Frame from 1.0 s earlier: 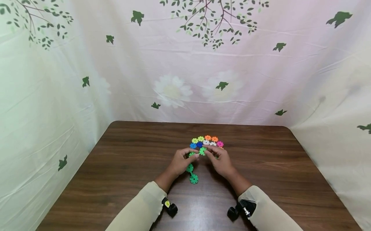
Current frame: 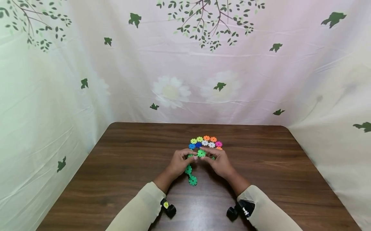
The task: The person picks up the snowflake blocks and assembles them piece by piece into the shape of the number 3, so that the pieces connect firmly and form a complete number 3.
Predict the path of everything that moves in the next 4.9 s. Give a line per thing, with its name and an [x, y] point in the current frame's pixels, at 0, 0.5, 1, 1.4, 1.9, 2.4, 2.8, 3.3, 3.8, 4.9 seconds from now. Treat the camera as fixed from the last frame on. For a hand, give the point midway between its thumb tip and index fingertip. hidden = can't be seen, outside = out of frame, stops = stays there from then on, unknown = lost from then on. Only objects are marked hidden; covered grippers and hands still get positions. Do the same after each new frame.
light green snowflake block: [201, 153] [200, 152] [195, 150] [194, 149] [194, 150] [197, 152] [198, 152] [199, 153] stops
light green snowflake block: [214, 158] [214, 158] [214, 158] [214, 158] [214, 159] [212, 158] [211, 154] [208, 153] stops
left hand: [201, 157] [199, 156] [196, 151] [194, 150] [194, 150] [197, 152] [199, 153] [200, 154] stops
right hand: [203, 154] [204, 154] [211, 158] [212, 161] [215, 161] [213, 161] [212, 157] [211, 156] stops

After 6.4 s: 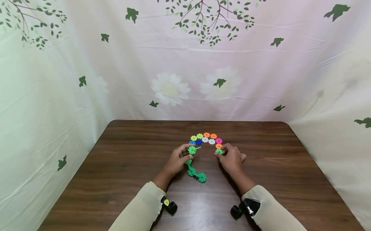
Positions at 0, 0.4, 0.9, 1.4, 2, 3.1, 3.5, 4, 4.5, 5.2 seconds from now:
light green snowflake block: [219, 151] [216, 149] [209, 149] [207, 149] [206, 148] [203, 152] [203, 151] [200, 148] [198, 147] [196, 146]
right hand: [221, 153] [217, 150] [211, 150] [210, 148] [210, 149] [206, 153] [205, 152] [212, 151] [218, 154] [223, 159]

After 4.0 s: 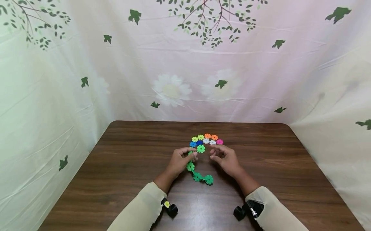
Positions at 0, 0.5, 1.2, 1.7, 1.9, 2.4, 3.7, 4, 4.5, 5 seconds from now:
green snowflake block chain: [194, 173] [192, 171] [190, 170] [190, 170] [191, 171] [190, 171] [189, 173] [188, 173] [184, 176] [181, 177]
light green snowflake block: [191, 153] [189, 152] [187, 151] [187, 152] [189, 153] [189, 154] [188, 156] [187, 158] [184, 160] [182, 162]
light green snowflake block: [201, 149] [199, 148] [198, 147] [197, 147] [198, 149] [199, 149] [198, 152] [198, 153] [198, 157] [192, 157]
light green snowflake block: hidden [224, 163] [224, 160] [223, 160] [222, 158] [215, 152] [204, 154] [204, 155] [203, 160] [198, 159]
right hand: [213, 152] [219, 155] [224, 161] [225, 163] [223, 161] [216, 156] [207, 157] [207, 158] [205, 162] [202, 162]

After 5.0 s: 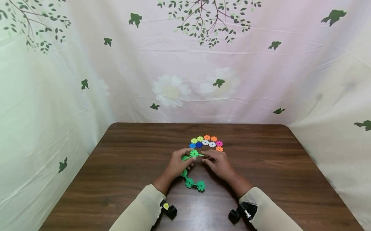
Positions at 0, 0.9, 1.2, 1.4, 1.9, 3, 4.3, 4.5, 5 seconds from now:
green snowflake block chain: [184, 173] [172, 172] [171, 172] [171, 172] [174, 170] [170, 159] [169, 163] [170, 164] [174, 164]
light green snowflake block: [185, 158] hidden hidden hidden hidden hidden hidden hidden [176, 153]
light green snowflake block: [194, 154] [181, 152] [179, 151] [179, 151] [181, 149] [179, 141] [180, 145] stops
light green snowflake block: [201, 155] [189, 153] [185, 152] [185, 152] [187, 150] [185, 142] [185, 146] stops
left hand: [198, 155] [186, 153] [184, 152] [184, 152] [185, 147] [184, 141] [185, 146] [186, 146] [185, 143]
right hand: [204, 158] [195, 158] [193, 157] [192, 156] [194, 154] [195, 144] [191, 148] [190, 149] [193, 145]

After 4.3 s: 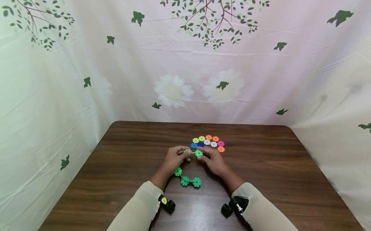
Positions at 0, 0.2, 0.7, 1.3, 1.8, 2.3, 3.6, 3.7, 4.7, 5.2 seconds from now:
green snowflake block chain: [178, 171] [180, 173] [184, 172] [184, 172] [180, 166] [180, 162] [182, 158] stops
light green snowflake block: [188, 151] [188, 151] [190, 152] [189, 150] [187, 146] [189, 142] [191, 153] stops
light green snowflake block: [193, 152] [193, 152] [195, 151] [194, 149] [191, 145] hidden hidden hidden hidden hidden
light green snowflake block: [199, 153] [198, 154] [201, 150] [199, 148] [196, 142] [193, 137] [190, 143] stops
left hand: [193, 151] [194, 152] [192, 148] [192, 148] [189, 142] [189, 143] [195, 154] stops
right hand: [199, 153] [199, 154] [201, 150] [202, 149] [205, 147] [207, 147] [215, 145] [216, 145] [225, 149] [219, 151]

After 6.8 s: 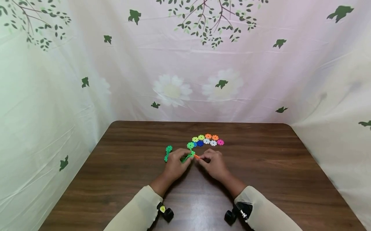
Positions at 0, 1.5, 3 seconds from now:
right hand: [200, 162] [207, 152] [216, 145]

